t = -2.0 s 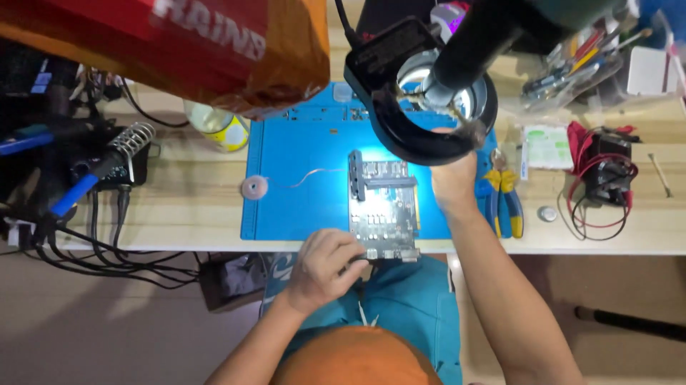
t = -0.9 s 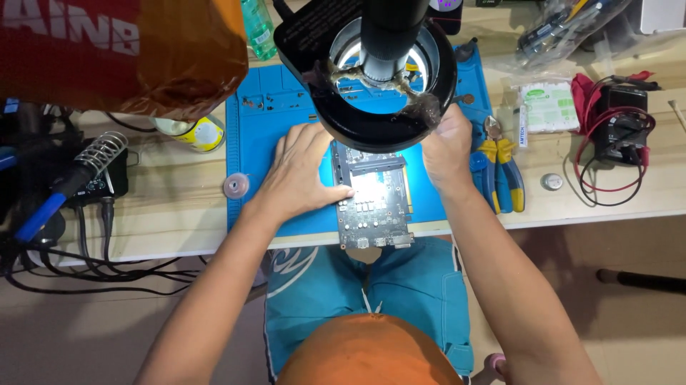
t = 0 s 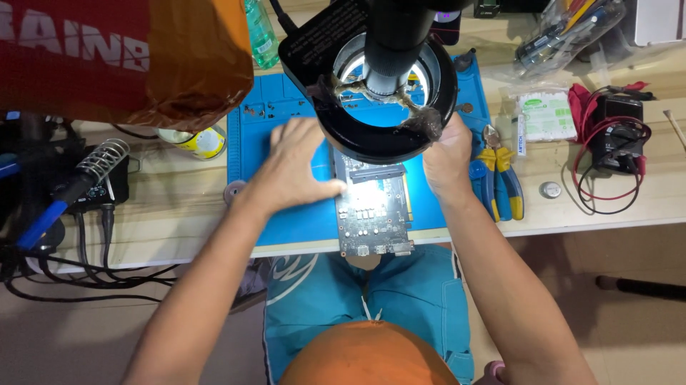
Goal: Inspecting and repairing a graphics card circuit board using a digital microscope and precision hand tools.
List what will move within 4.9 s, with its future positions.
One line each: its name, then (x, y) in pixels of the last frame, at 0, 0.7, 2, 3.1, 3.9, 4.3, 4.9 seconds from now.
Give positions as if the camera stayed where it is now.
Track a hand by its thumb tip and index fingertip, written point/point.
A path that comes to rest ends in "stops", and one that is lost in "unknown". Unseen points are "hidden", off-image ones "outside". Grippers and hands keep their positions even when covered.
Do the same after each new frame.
dark gray metal bar: (337, 160) (317, 124) stops
left hand: (341, 187)/(339, 129) (329, 177)/(332, 161) (352, 234)/(349, 216) stops
right hand: (407, 120)/(418, 118) (413, 124)/(422, 122) (406, 177)/(402, 162) (406, 174)/(406, 173) (399, 179)/(397, 174) (407, 178)/(408, 177) (412, 145)/(414, 140)

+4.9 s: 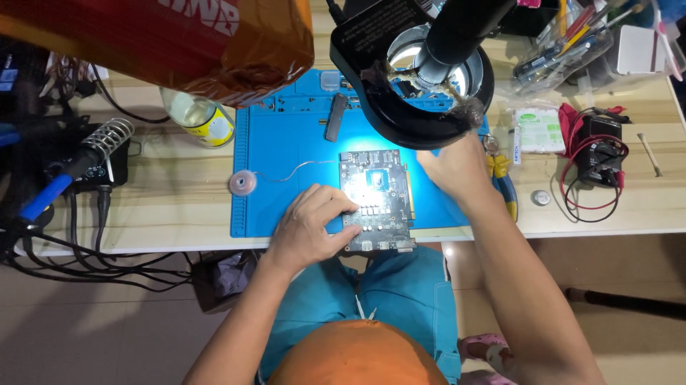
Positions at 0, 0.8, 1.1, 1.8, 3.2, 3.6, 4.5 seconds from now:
graphics card circuit board: (376, 201) (381, 208) (389, 205) (378, 181) (388, 172) (388, 172) (382, 173)
left hand: (360, 228)/(357, 210) (352, 231)/(357, 222) (354, 239)/(361, 227) (321, 192)/(318, 183) (334, 203)/(330, 203) stops
right hand: (421, 148)/(423, 143) (413, 257)/(407, 255) (421, 237)/(420, 238) (430, 179)/(445, 173) (450, 164)/(456, 150) (446, 163)/(452, 149) (429, 172)/(430, 163)

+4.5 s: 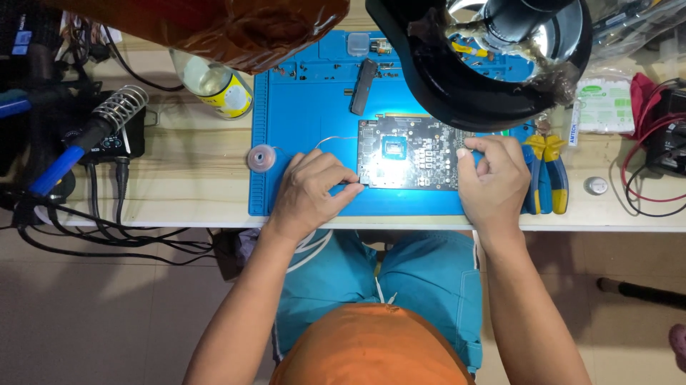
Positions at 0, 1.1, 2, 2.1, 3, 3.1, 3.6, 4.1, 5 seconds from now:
dark gray metal bar: (363, 88) (363, 88) (368, 86) (367, 85) (381, 106) (381, 105) (389, 109) (386, 97) (378, 116)
left hand: (358, 182)/(354, 183) (360, 184)/(356, 186) (363, 108)/(357, 95) (364, 102)/(358, 84) (369, 109)/(367, 96) (363, 109)/(369, 98) (369, 115)/(373, 105) (384, 103)/(384, 91) (364, 120)/(373, 113)

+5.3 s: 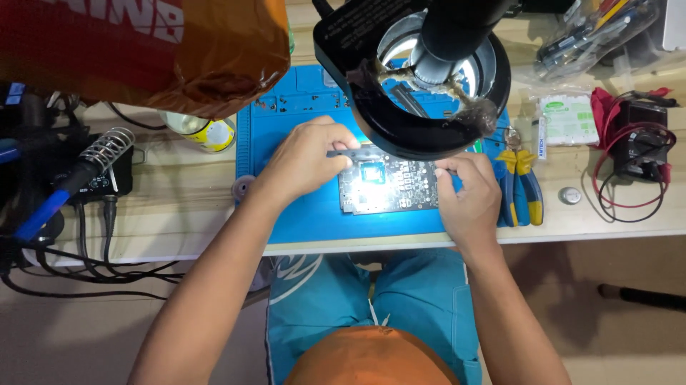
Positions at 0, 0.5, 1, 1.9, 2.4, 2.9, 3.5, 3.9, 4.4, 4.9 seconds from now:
dark gray metal bar: (356, 154) (373, 184) (372, 184) (365, 180) (366, 182) stops
left hand: (342, 160)/(352, 148) (366, 191)/(371, 176) (357, 182)/(356, 177) (336, 186)/(342, 176) (337, 189)/(340, 181) (338, 189)/(340, 181) (324, 150)/(326, 146) (329, 122)/(331, 112) (377, 107)/(373, 107) (405, 100)/(412, 99)
right hand: (443, 169)/(440, 165) (442, 168)/(439, 164) (441, 169)/(439, 165) (402, 194)/(399, 181) (402, 195)/(398, 183) (402, 196)/(399, 183) (414, 192)/(409, 181) (425, 184)/(417, 176) (430, 178)/(423, 174) (434, 175)/(424, 172)

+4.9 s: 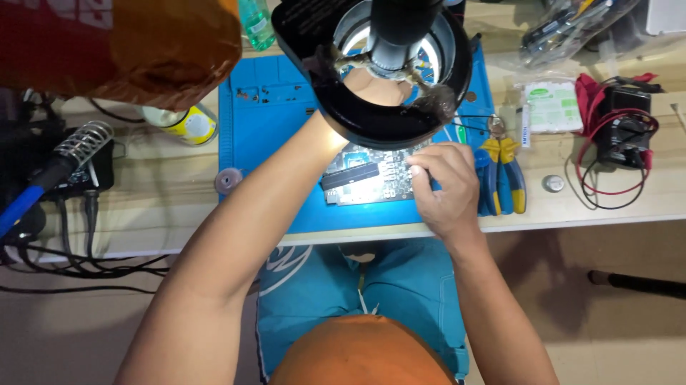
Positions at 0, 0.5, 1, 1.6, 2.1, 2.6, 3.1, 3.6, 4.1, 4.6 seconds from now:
left hand: (389, 88)/(397, 87) (412, 121)/(413, 128) (393, 131)/(389, 138) (326, 183)/(329, 176) (323, 180)/(331, 174) (331, 184)/(334, 178) (328, 183)/(331, 177) (325, 184)/(324, 173) (323, 185)/(325, 173) (319, 183)/(323, 170)
right hand: (416, 164)/(407, 161) (422, 163)/(430, 145) (410, 168)/(422, 156) (347, 226)/(354, 215) (332, 227)/(341, 218) (332, 230)/(343, 220) (330, 240)/(344, 219) (381, 171)/(386, 159) (376, 168)/(378, 161) (378, 161)/(380, 163)

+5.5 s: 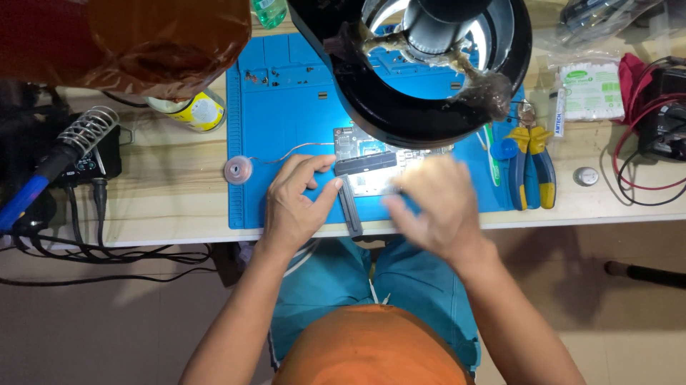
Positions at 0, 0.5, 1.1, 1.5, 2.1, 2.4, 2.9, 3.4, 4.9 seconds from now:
left hand: (336, 179)/(335, 159) (342, 181)/(337, 160) (339, 176)/(335, 162) (323, 172)/(330, 164) (313, 174)/(323, 168) (315, 173)/(323, 166) (316, 178)/(324, 163) (320, 176)/(327, 158) (318, 171)/(323, 143)
right hand: (387, 190)/(393, 183) (354, 239)/(360, 221) (358, 238)/(364, 219) (379, 243)/(382, 229) (434, 260)/(435, 251) (439, 196)/(446, 186) (431, 191)/(458, 171) (428, 198)/(451, 165) (422, 186)/(452, 155)

